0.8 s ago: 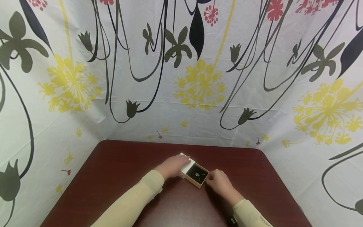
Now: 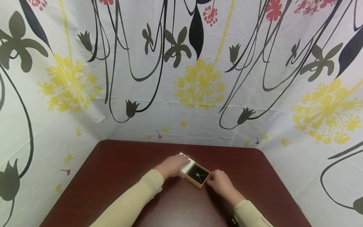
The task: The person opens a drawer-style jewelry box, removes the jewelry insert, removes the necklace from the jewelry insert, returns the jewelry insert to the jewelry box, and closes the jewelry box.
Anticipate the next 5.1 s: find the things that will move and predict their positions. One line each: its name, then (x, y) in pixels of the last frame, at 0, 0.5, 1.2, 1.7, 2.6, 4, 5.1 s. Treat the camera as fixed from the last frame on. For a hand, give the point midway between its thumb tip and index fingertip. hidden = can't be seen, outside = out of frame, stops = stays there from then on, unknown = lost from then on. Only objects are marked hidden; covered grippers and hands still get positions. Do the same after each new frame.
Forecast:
left hand: (190, 169) (190, 168) (190, 168) (190, 169) (199, 171) (203, 176) (202, 176)
right hand: (213, 183) (214, 182) (215, 183) (214, 183) (220, 185) (223, 186) (224, 187)

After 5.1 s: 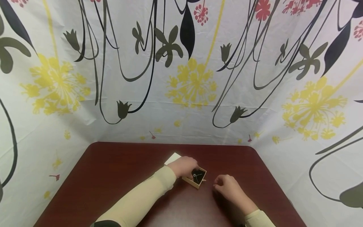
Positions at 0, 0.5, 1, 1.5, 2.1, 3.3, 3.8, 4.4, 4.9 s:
black jewelry insert: (198, 175) (198, 175) (198, 176) (198, 176) (198, 175) (196, 168) (193, 164) (192, 160) (192, 157)
thin chain necklace with pendant: (196, 176) (196, 176) (195, 177) (196, 176) (197, 174) (197, 170) (197, 166) (196, 162) (196, 160)
left hand: (196, 176) (196, 176) (197, 176) (196, 176) (198, 174) (198, 167) (196, 163) (195, 160) (195, 157)

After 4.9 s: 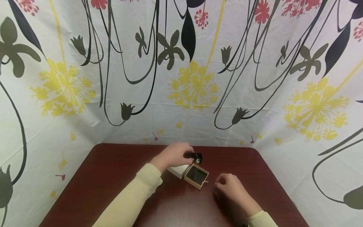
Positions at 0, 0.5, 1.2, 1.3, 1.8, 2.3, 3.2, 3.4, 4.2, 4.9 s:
black jewelry insert: (193, 157) (193, 154) (190, 151) (190, 151) (187, 151) (185, 152) (184, 155) (183, 155) (182, 156) (184, 158)
thin chain necklace with pendant: (197, 160) (197, 157) (195, 155) (195, 155) (192, 154) (190, 155) (190, 158) (190, 158) (188, 157) (188, 155)
left hand: (196, 158) (195, 155) (193, 153) (193, 153) (190, 153) (187, 154) (187, 158) stops
right hand: (219, 184) (219, 184) (218, 184) (218, 183) (216, 182) (212, 180) (197, 161) (194, 160) (192, 161) (194, 156)

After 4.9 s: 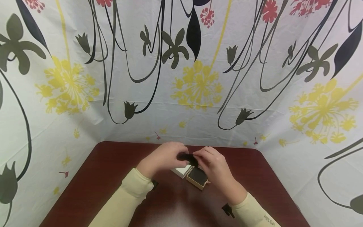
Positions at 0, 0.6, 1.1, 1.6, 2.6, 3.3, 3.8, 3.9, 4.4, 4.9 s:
thin chain necklace with pendant: (192, 155) (194, 154) (195, 153) (195, 153) (196, 151) (197, 150) stops
right hand: (197, 156) (199, 155) (199, 154) (199, 152) (200, 149) (201, 147) (202, 145) stops

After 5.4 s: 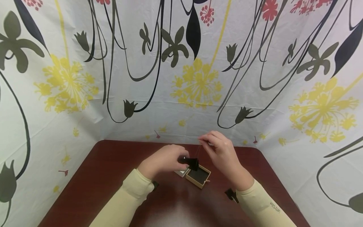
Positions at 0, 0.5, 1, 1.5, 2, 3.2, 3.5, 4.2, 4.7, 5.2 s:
right hand: (203, 141) (204, 140) (204, 139) (205, 138) (205, 137) (207, 132) (207, 132) (209, 130) (212, 128) (217, 129)

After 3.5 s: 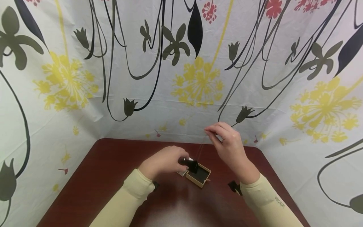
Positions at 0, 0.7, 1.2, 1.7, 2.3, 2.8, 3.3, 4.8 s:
thin chain necklace with pendant: (202, 145) (203, 144) (204, 144) (206, 145) (210, 148) (212, 149) (214, 150) (216, 151)
right hand: (209, 132) (211, 130) (213, 128) (218, 129) (228, 133) (233, 138) (236, 141) (241, 143)

